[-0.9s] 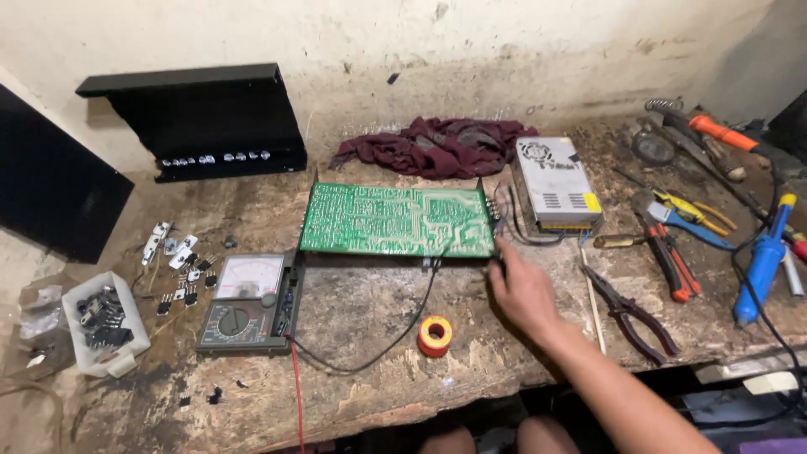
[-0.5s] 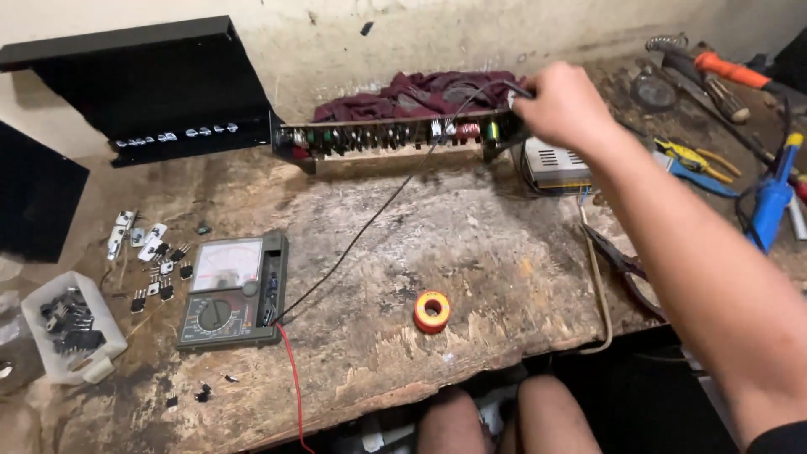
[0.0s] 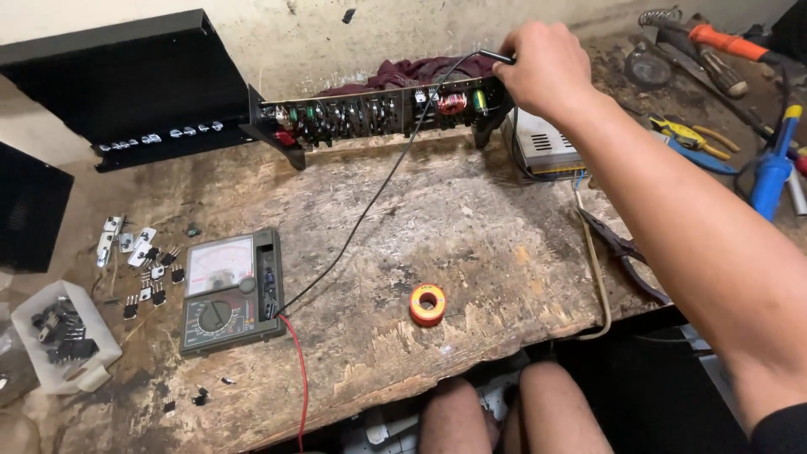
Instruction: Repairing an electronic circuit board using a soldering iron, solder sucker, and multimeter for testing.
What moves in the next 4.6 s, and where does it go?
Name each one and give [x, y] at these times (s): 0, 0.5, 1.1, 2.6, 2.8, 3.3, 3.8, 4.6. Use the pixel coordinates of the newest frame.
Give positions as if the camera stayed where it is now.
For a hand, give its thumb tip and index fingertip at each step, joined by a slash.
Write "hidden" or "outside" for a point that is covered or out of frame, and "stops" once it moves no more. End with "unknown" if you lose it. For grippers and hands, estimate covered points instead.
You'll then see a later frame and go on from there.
green circuit board: [378, 111] [389, 148] [395, 189] stops
black multimeter probe: [498, 57] [511, 111] [537, 228] [488, 178] [489, 178] [491, 179] [497, 183] [490, 181]
red multimeter probe: hidden [286, 404] [286, 375] [444, 180] stops
right hand: [497, 66]/[502, 61] [504, 123]/[508, 117] [530, 214]/[525, 209] [479, 171]/[478, 172] [479, 172]/[477, 172] [479, 178]/[477, 176] [490, 182]/[489, 181] [481, 178]/[481, 178]

